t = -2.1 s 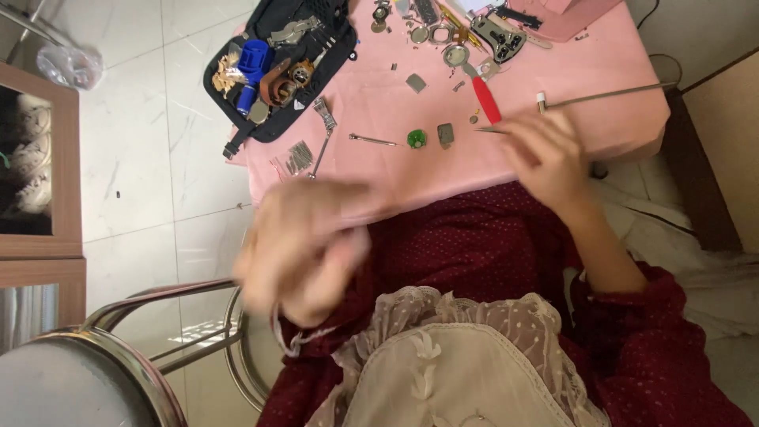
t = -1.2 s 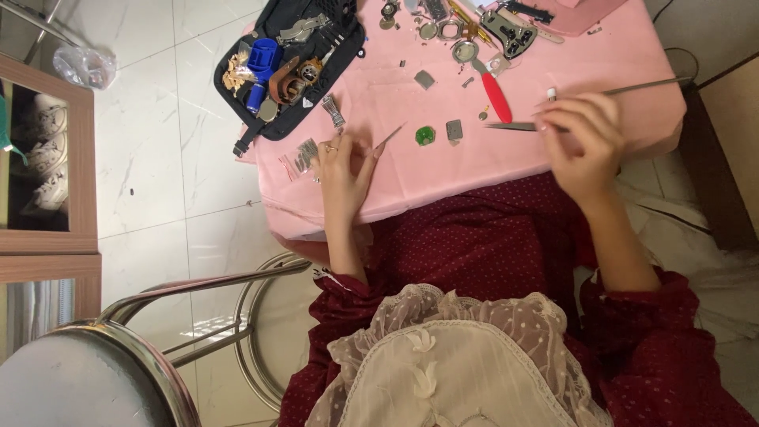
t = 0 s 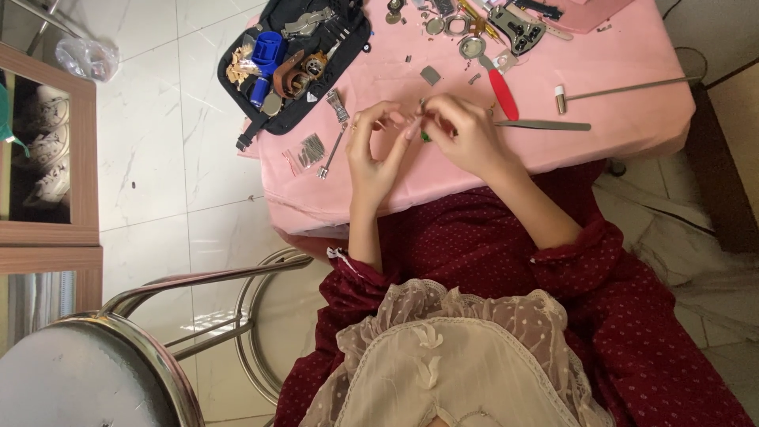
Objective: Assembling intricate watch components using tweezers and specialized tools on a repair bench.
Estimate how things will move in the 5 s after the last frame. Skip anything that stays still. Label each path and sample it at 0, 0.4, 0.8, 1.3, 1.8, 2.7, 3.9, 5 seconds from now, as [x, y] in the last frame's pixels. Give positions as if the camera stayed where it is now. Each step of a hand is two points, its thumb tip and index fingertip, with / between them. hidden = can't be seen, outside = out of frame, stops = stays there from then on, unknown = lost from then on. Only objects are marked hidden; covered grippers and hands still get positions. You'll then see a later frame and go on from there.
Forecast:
small metal precision screwdriver: [420, 114] [439, 97] [459, 91] [447, 99] [446, 100] [441, 106] [439, 109] [441, 112]
left hand: [416, 126]/[401, 104] [423, 136]/[416, 116] [429, 143]/[434, 117] [427, 145]/[434, 124] stops
right hand: [423, 118]/[420, 115] [438, 102]/[438, 103] [455, 92]/[456, 102] [443, 103]/[449, 109] [443, 103]/[449, 109] [435, 109]/[441, 105] [432, 115]/[441, 110] [433, 110]/[436, 110]

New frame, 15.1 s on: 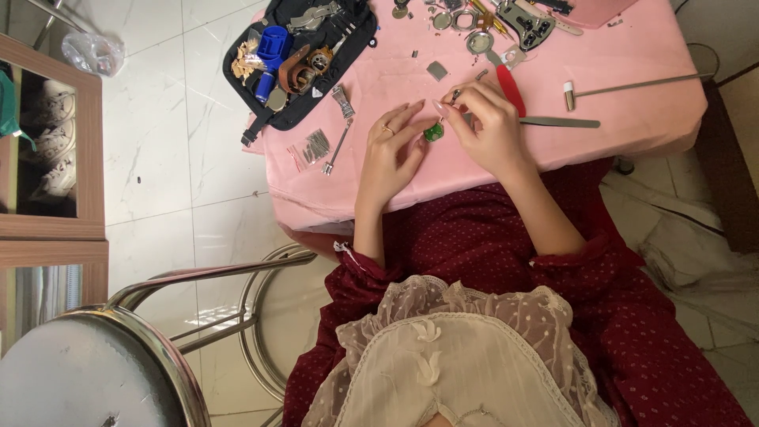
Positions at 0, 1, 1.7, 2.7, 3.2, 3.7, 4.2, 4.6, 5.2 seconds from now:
small metal precision screwdriver: [449, 104] [449, 104] [451, 107] [479, 159] [484, 151] stops
steel tweezers: [553, 122] [553, 122] [553, 122] [553, 122] [545, 122] [541, 124] [527, 108] [508, 107] [487, 113]
round green watch circuit module: [434, 132] [435, 128] [435, 125] [436, 124] [438, 125] [439, 125] stops
left hand: [424, 140]/[437, 124] [429, 141]/[436, 123] [431, 138]/[432, 121] [432, 139]/[431, 111] [427, 139]/[431, 128] [431, 139]/[439, 124] [435, 143]/[445, 122] [430, 139]/[435, 108] [430, 139]/[434, 107]
right hand: [441, 102]/[448, 105] [442, 103]/[448, 107] [443, 104]/[455, 109] [468, 160]/[470, 153] [509, 117]/[523, 107] [515, 122]/[529, 115] [503, 108]/[503, 96] [491, 107]/[497, 105] [480, 110]/[490, 112]

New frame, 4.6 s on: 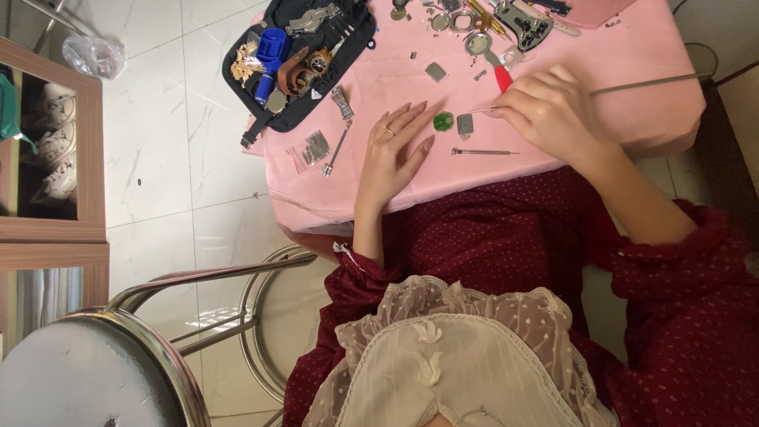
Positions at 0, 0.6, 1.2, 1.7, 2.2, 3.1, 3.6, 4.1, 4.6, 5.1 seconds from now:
steel tweezers: [508, 107] [486, 113] [483, 113] [487, 113] [484, 116] [478, 118] [476, 121] stops
left hand: [429, 140]/[434, 108] [430, 139]/[433, 107] [430, 140]/[432, 107] [448, 152]/[443, 111] [450, 158]/[450, 120] [449, 156]/[448, 119] [448, 154]/[447, 116] [442, 149]/[441, 120] stops
right hand: [490, 107]/[496, 105] [480, 110]/[489, 112] [480, 107]/[487, 112] [476, 117]/[478, 112] [472, 117]/[476, 116] [470, 117]/[473, 118] [469, 119]/[472, 122] [469, 120]/[478, 127] stops

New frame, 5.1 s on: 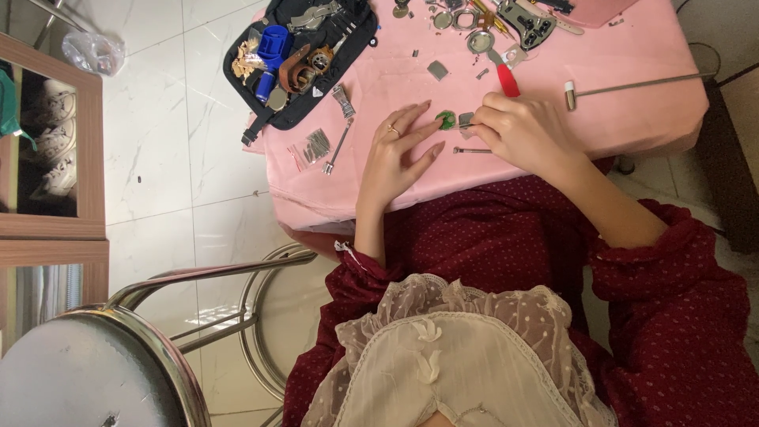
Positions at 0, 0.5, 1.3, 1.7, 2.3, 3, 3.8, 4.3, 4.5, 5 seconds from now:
small metal precision screwdriver: [484, 151] [484, 151] [484, 151] [484, 151] [484, 151] [465, 139] [457, 103] stops
steel tweezers: [476, 125] [477, 123] [485, 122] [518, 106] [521, 112] [535, 119] stops
right hand: [474, 125]/[481, 126] [475, 122]/[480, 126] [476, 125]/[479, 122] [493, 105]/[501, 90] [495, 106]/[501, 88] [462, 135]/[458, 128] [452, 104]/[448, 106] stops

